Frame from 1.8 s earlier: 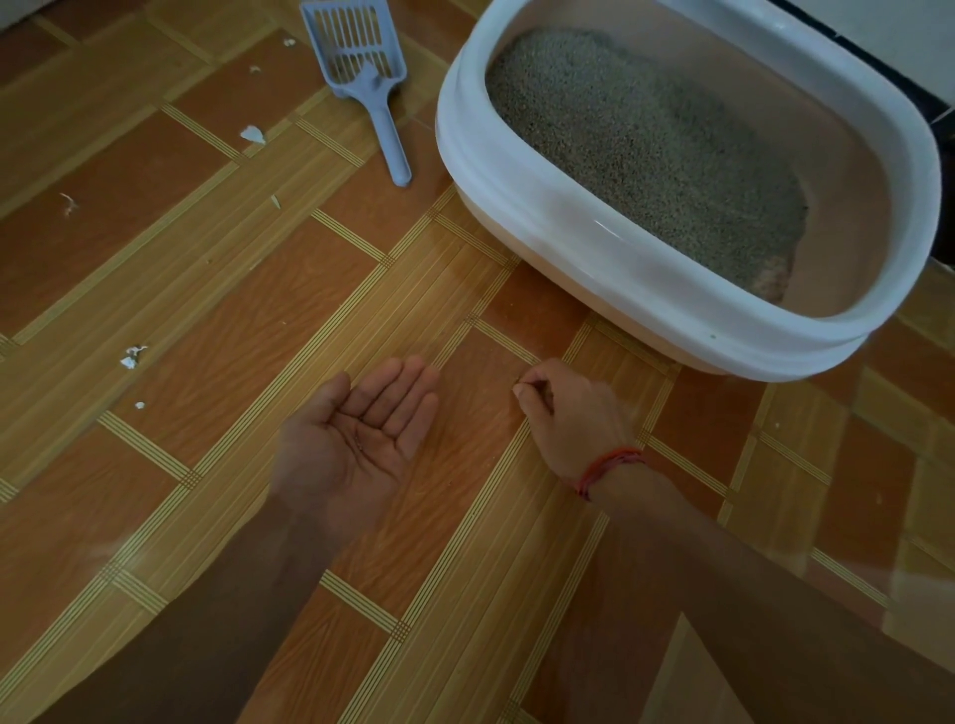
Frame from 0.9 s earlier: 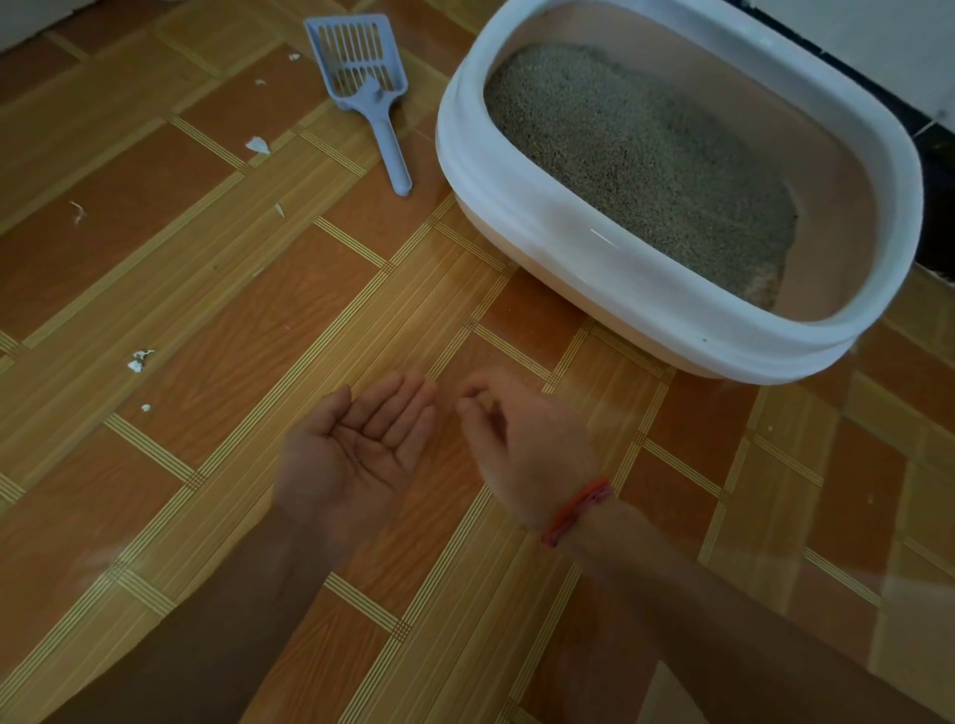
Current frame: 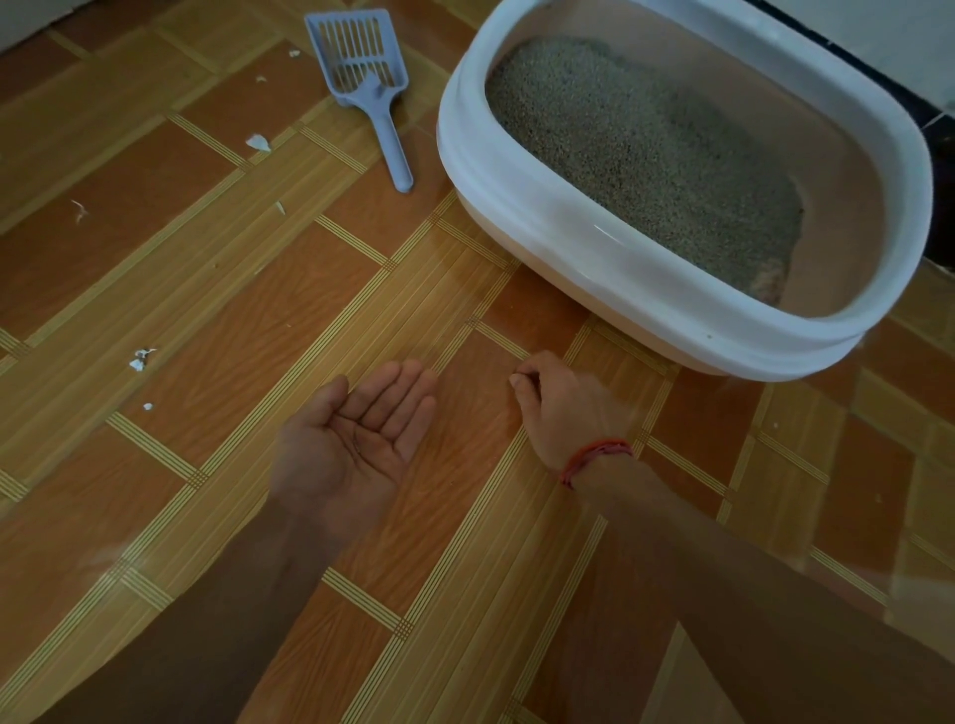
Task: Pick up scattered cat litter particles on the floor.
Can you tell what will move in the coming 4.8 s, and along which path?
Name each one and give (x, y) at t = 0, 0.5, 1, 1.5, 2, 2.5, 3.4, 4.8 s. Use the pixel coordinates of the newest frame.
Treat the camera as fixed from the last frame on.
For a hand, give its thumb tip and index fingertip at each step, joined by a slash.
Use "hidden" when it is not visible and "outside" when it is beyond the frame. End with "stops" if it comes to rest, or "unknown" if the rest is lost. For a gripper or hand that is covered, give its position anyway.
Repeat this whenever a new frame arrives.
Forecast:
small bunch of grey cat litter granules: (355, 448) (355, 451) (355, 453) (365, 418) (375, 381) (369, 414) hidden (318, 427)
left hand: (356, 377)/(415, 368) (375, 392)/(433, 384) (359, 384)/(419, 374) (372, 368)/(436, 368) (376, 308)/(444, 303) (367, 340)/(432, 327) (398, 356)/(457, 344) (309, 356)/(370, 334)
right hand: (518, 369)/(518, 377) (367, 424)/(373, 429) (459, 394)/(473, 400) (373, 414)/(362, 403) (545, 362)/(540, 361) (543, 363)/(538, 370) (395, 404)/(408, 401) (486, 341)/(492, 361)

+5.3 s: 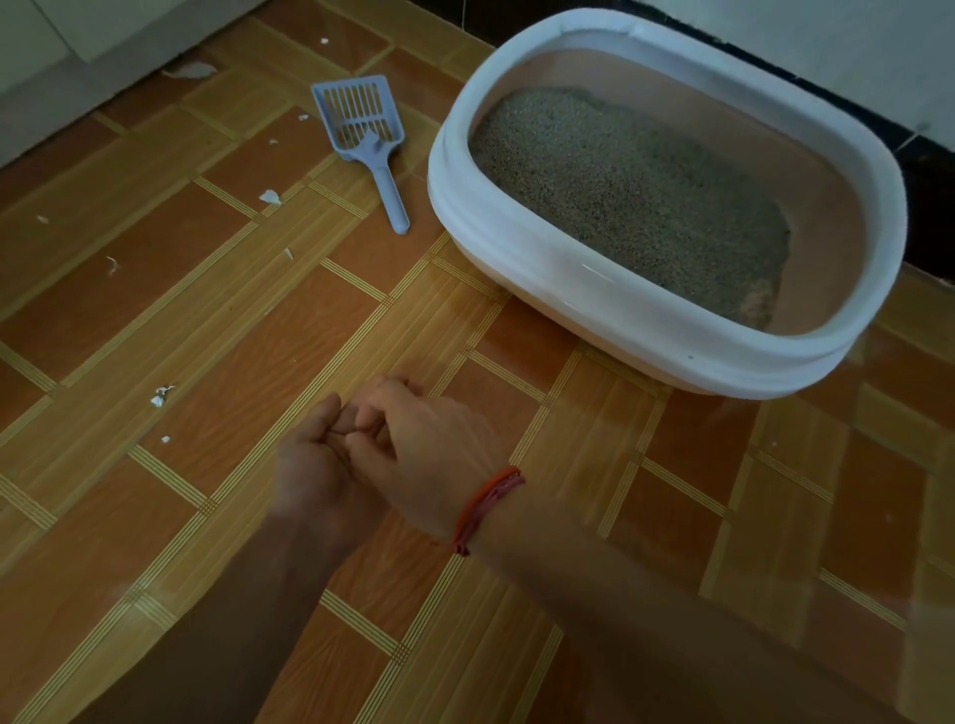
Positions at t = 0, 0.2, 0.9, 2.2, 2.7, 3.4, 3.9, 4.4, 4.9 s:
small bunch of grey cat litter granules: (319, 458) (320, 460) (323, 467) (340, 461) stops
left hand: (348, 395)/(412, 379) (344, 399)/(397, 380) (322, 401)/(374, 377) (344, 399)/(390, 378) (337, 396)/(387, 375) (332, 399)/(383, 377) (336, 407)/(389, 383) (336, 403)/(387, 380) (333, 402)/(381, 381)
right hand: (348, 425)/(360, 419) (345, 437)/(351, 427) (489, 373)/(486, 374) (355, 434)/(365, 430) (480, 369)/(477, 370) (474, 374)/(477, 385) (392, 395)/(395, 406) (367, 417)/(369, 432) (509, 328)/(508, 325)

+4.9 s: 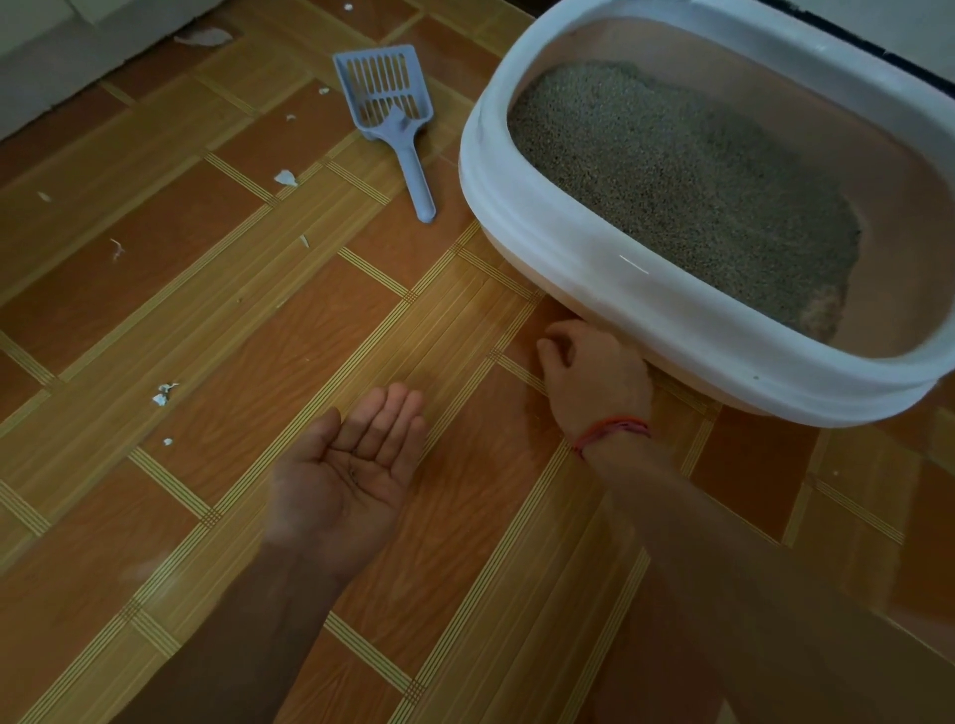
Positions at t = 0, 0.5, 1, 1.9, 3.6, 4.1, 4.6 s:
small bunch of grey cat litter granules: (351, 478) (348, 472) (358, 474) (327, 460) hidden hidden (453, 466)
left hand: (348, 410)/(401, 392) (343, 408)/(399, 388) (356, 411)/(417, 388) (319, 396)/(375, 373) unknown
right hand: (543, 333)/(541, 328) (540, 326)/(536, 339) (437, 369)/(438, 383) (492, 285)/(483, 287) unknown

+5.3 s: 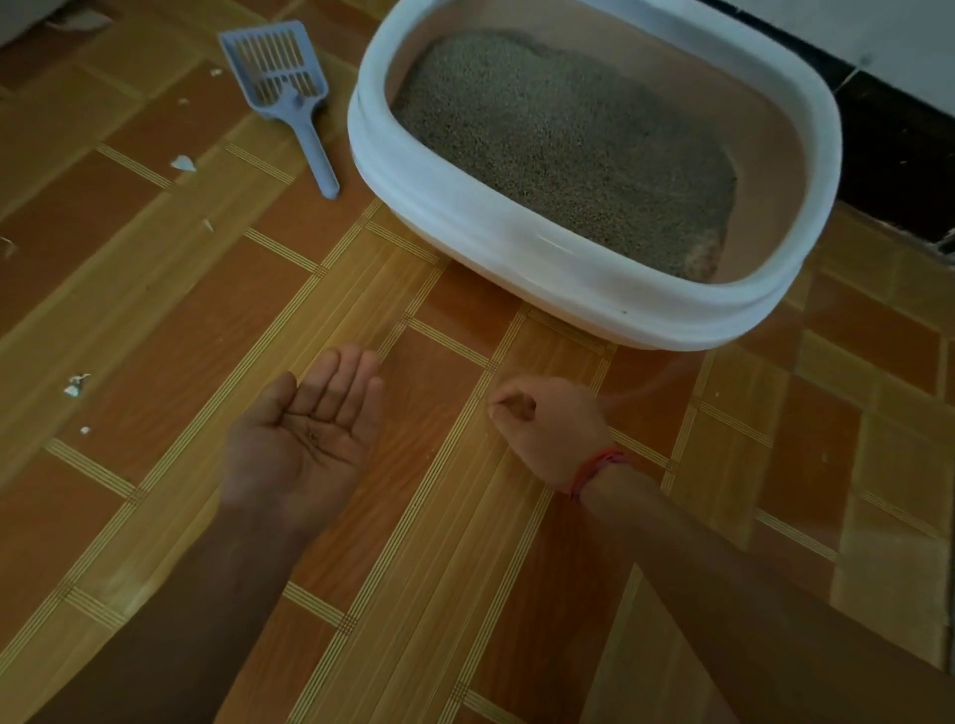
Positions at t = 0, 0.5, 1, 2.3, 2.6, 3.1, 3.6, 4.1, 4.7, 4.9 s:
small bunch of grey cat litter granules: (310, 440) (310, 452) (329, 482) (285, 473) (296, 480) (325, 482) (278, 464) (278, 464) (330, 482) (324, 480)
left hand: (305, 372)/(357, 348) (304, 386)/(355, 363) (331, 417)/(385, 398) (280, 416)/(321, 390) (293, 421)/(336, 403) (320, 427)/(371, 409) (267, 411)/(312, 379) (267, 410)/(314, 381) (324, 426)/(376, 412) (332, 432)/(392, 416)
right hand: (497, 395)/(486, 400) (487, 422)/(479, 430) (372, 445)/(380, 445) (427, 439)/(430, 448) (395, 440)/(398, 444) (352, 440)/(358, 440) (426, 454)/(421, 453) (420, 448)/(423, 457) (347, 447)/(354, 443) (327, 464)/(339, 451)

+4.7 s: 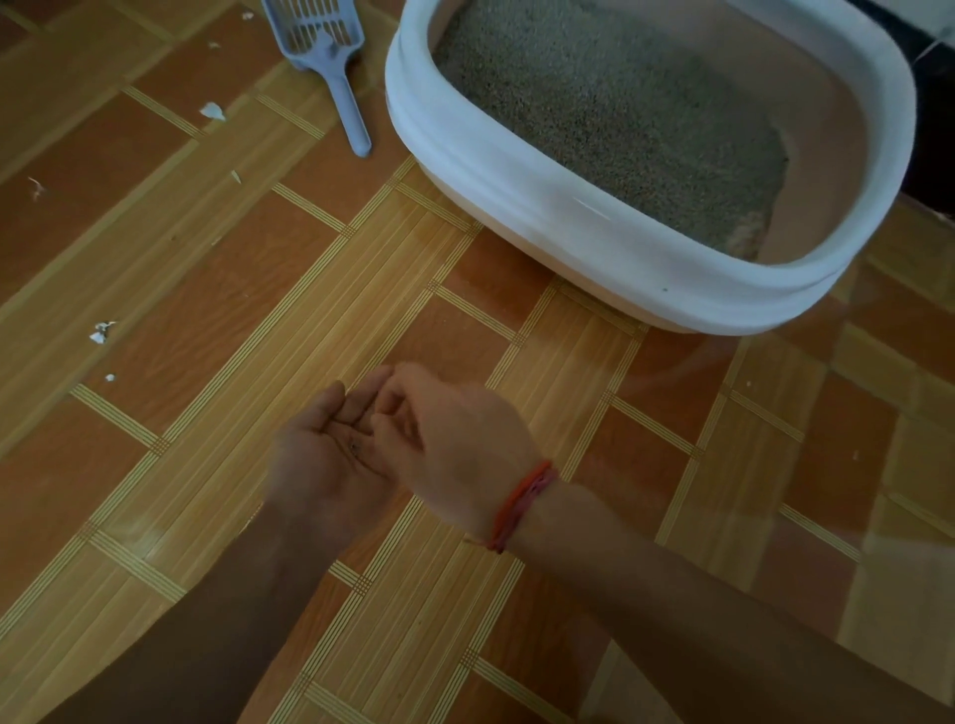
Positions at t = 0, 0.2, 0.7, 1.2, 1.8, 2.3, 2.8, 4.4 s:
small bunch of grey cat litter granules: (352, 445) (346, 443) (330, 437) (347, 422) (366, 437) (365, 440) (344, 437) (406, 401)
left hand: (347, 389)/(402, 378) (355, 396)/(418, 383) (333, 374)/(376, 359) (343, 363)/(388, 346) (366, 381)/(417, 370) (368, 376)/(417, 363) (344, 370)/(393, 358) (416, 342)/(452, 335)
right hand: (374, 409)/(380, 406) (354, 425)/(365, 413) (525, 364)/(514, 366) (506, 361)/(501, 372) (392, 395)/(402, 388) (394, 413)/(392, 394) (543, 405)/(535, 404) (468, 363)/(468, 363)

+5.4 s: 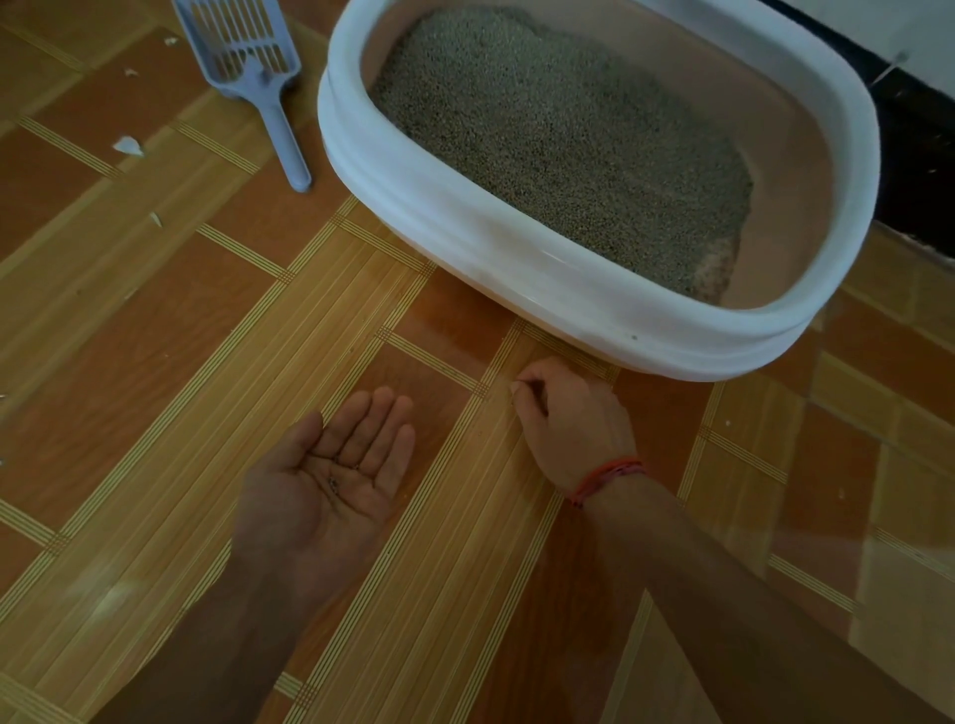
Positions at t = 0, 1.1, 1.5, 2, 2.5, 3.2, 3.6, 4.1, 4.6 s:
small bunch of grey cat litter granules: (331, 487) (332, 483) (329, 483) (328, 487) (332, 494) (313, 492) (314, 491) (323, 492) (313, 494)
left hand: (335, 411)/(380, 397) (332, 409)/(383, 398) (328, 410)/(378, 398) (328, 414)/(379, 403) (335, 425)/(387, 408) (317, 415)/(366, 401) (316, 417)/(365, 406) (325, 426)/(377, 406) (320, 418)/(366, 406)
right hand: (516, 377)/(514, 383) (533, 358)/(533, 359) (522, 352)/(518, 358) (501, 357)/(497, 367) (344, 481)/(351, 474) (483, 391)/(484, 388) (482, 388)/(478, 395) (328, 466)/(334, 467) (451, 395)/(448, 396)

